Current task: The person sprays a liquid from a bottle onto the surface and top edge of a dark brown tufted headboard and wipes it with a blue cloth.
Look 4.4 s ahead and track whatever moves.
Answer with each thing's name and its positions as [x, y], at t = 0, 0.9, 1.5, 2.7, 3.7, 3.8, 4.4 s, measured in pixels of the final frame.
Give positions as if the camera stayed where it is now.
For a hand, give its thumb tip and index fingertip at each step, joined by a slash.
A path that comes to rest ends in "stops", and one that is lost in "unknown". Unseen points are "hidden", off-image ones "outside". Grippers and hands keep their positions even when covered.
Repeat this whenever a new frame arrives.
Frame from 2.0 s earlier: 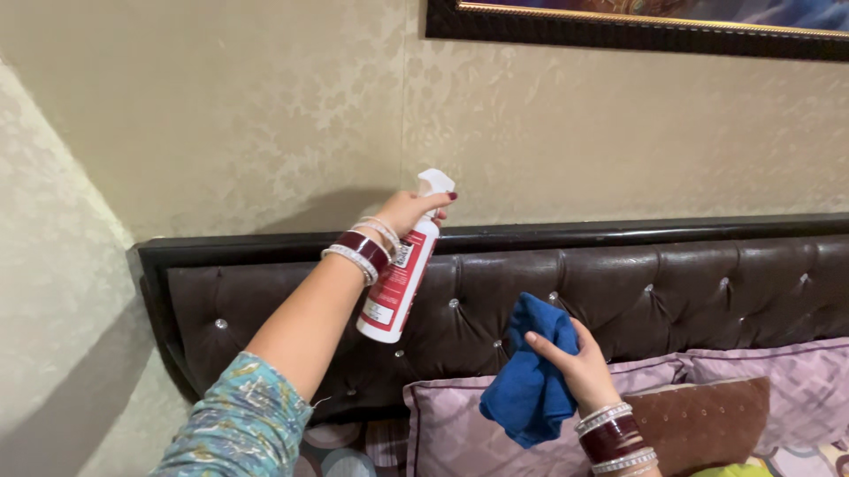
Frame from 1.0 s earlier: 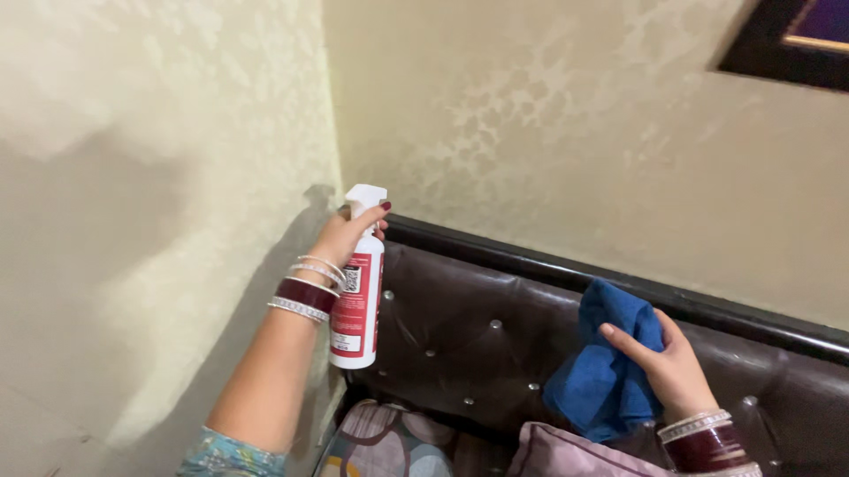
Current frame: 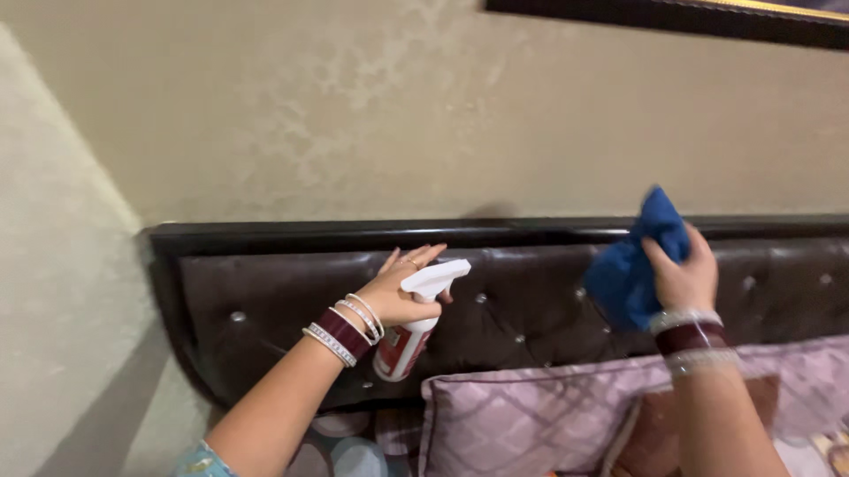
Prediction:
white spray bottle with red label: [414, 327] [437, 341] [421, 372] [174, 466] outside outside outside
blue cloth: [634, 265] [646, 249] [535, 281] [266, 313] [191, 315] [189, 317] [205, 411]
left hand: [434, 313]/[445, 294] [455, 318]/[457, 315] [431, 347]/[447, 309] [141, 439]/[150, 409] [123, 447]/[121, 432] [120, 452]/[116, 434] outside/[59, 463]
right hand: [645, 240]/[666, 224] [603, 257]/[608, 221] [497, 288]/[494, 255] [212, 337]/[201, 298] [155, 348]/[110, 339] [153, 350]/[111, 345] [165, 433]/[117, 416]

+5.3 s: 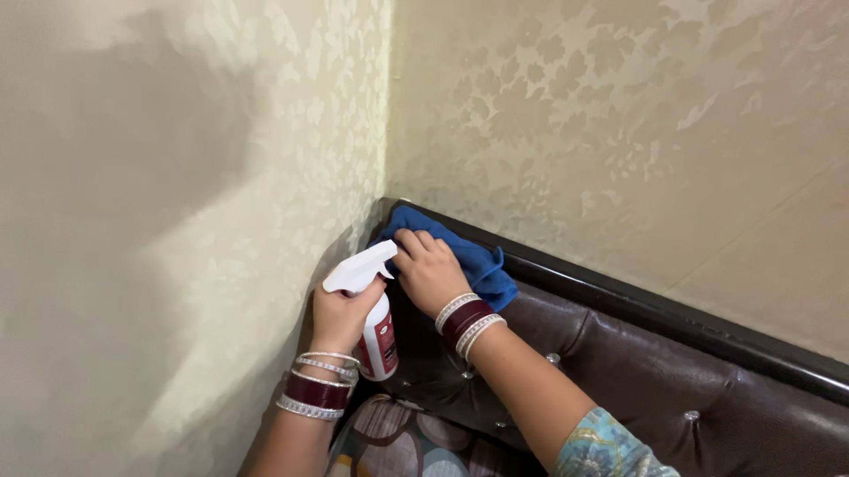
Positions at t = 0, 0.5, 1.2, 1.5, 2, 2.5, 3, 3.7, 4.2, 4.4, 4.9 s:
white spray bottle with red label: [373, 318] [358, 317] [384, 306] [392, 284] [395, 287] [391, 284] [390, 289] [393, 293] [429, 280] [487, 298] [682, 339]
blue cloth: [448, 257] [540, 299] [456, 207] [476, 193] [483, 202] [477, 197] [467, 213] [523, 257] [500, 233] [582, 257] [788, 315]
left hand: [382, 278]/[375, 264] [363, 283]/[364, 263] [386, 289]/[392, 270] [397, 269]/[402, 247] [399, 271]/[405, 253] [396, 269]/[400, 249] [395, 273]/[401, 256] [399, 269]/[403, 251] [443, 254]/[450, 234] [512, 261]/[516, 240] [713, 317]/[731, 291]
right hand: [406, 274]/[394, 248] [516, 293]/[516, 266] [403, 230]/[408, 213] [420, 213]/[425, 198] [426, 236]/[427, 204] [425, 230]/[433, 210] [419, 221]/[418, 193] [466, 237]/[479, 214] [462, 227]/[474, 189] [541, 243]/[565, 214] [735, 297]/[767, 272]

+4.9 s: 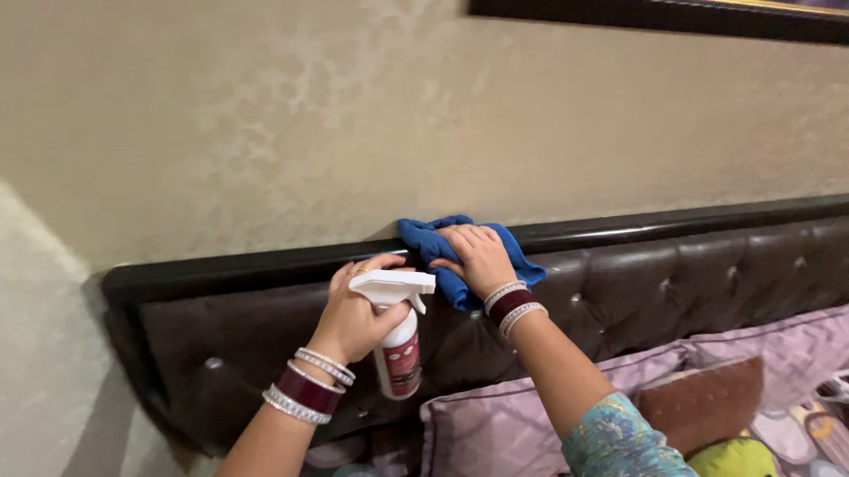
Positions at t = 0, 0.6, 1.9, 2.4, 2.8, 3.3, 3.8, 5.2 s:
white spray bottle with red label: [397, 335] [508, 282] [520, 289] [520, 286] [522, 290] [526, 293] [510, 302] outside
blue cloth: [467, 258] [586, 218] [682, 217] [614, 198] [719, 216] [717, 210] [606, 225] [104, 366]
left hand: [407, 303]/[410, 272] [520, 244]/[523, 201] [528, 252]/[532, 204] [530, 249]/[535, 203] [530, 255]/[539, 205] [533, 263]/[540, 209] [520, 268]/[521, 210] outside
right hand: [432, 265]/[440, 233] [556, 211]/[570, 189] [633, 211]/[684, 185] [606, 213]/[628, 183] [706, 182]/[740, 188] [686, 199]/[716, 188] [571, 223]/[601, 203] [52, 412]/[19, 358]

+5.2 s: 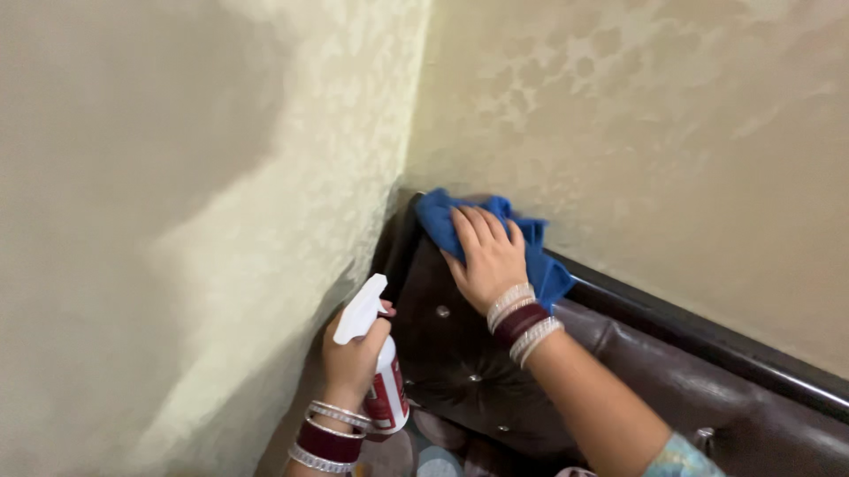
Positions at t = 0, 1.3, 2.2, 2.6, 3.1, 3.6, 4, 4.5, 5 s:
white spray bottle with red label: [378, 362] [384, 356] [401, 364] [528, 435] [582, 474] [586, 407] [610, 366] [565, 357] [551, 448]
blue cloth: [491, 245] [457, 311] [569, 338] [764, 461] outside [834, 465] [817, 425] outside outside
left hand: [383, 322]/[385, 306] [391, 337]/[397, 317] [413, 341]/[423, 323] [546, 394]/[572, 369] [606, 454]/[631, 441] [617, 352]/[635, 352] [663, 294]/[668, 299] [626, 328]/[633, 311] [586, 431]/[589, 412]
right hand: [446, 253]/[456, 208] [404, 343]/[401, 318] [533, 353]/[538, 312] [729, 464]/[764, 439] outside [760, 443]/[836, 431] [753, 430]/[809, 401] outside outside

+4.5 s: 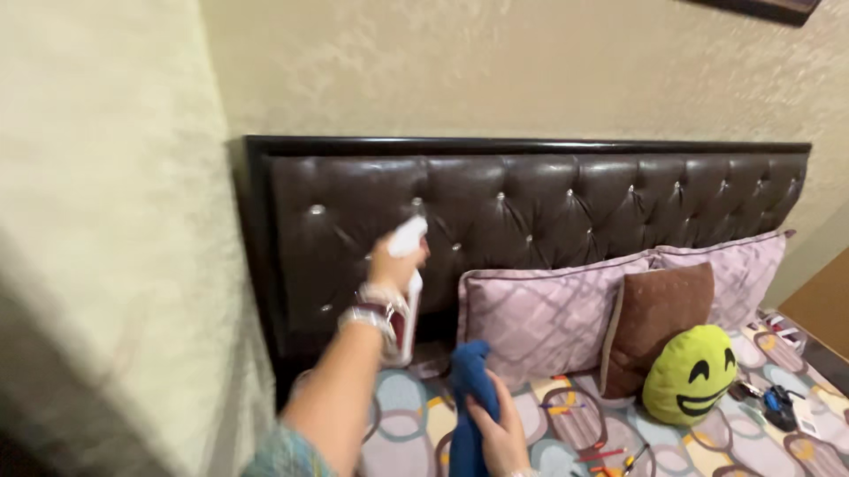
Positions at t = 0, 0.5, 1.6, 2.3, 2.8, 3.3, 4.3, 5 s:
white spray bottle with red label: [405, 291] [420, 340] [313, 364] [238, 306] [244, 360] [247, 406] [255, 414] [212, 454]
blue cloth: [471, 404] [492, 434] [374, 438] [348, 415] [349, 411] [249, 248] [280, 318] [236, 385]
left hand: [423, 248]/[421, 237] [428, 312]/[426, 303] [316, 322]/[311, 327] [249, 288]/[237, 292] [253, 339]/[251, 349] [257, 390]/[235, 388] [262, 394]/[239, 386] [222, 437]/[196, 431]
right hand: [470, 396]/[481, 367] [491, 444]/[504, 414] [383, 403]/[392, 381] [350, 417]/[350, 396] [351, 396]/[351, 376] [219, 261]/[234, 215] [280, 327]/[259, 311] [231, 432]/[213, 409]

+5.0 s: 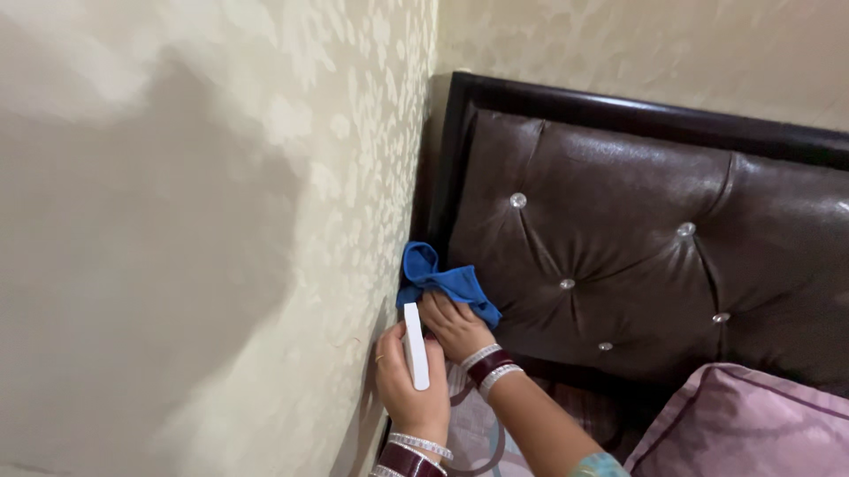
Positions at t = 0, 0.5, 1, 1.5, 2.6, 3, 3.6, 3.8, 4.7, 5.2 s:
white spray bottle with red label: [417, 350] [422, 344] [464, 336] [496, 322] [534, 314] [515, 394] hidden hidden hidden hidden
blue cloth: [444, 285] [456, 319] [619, 375] [526, 314] [602, 394] [654, 450] hidden hidden hidden hidden
left hand: [429, 338]/[409, 321] [435, 335]/[418, 319] [476, 330]/[464, 315] [512, 312]/[500, 296] [549, 314]/[550, 288] [536, 404]/[550, 377] unknown
right hand: [430, 325]/[422, 297] [445, 352]/[433, 333] [615, 382]/[606, 360] [523, 310]/[538, 305] [636, 404]/[624, 383] outside/[700, 411] unknown

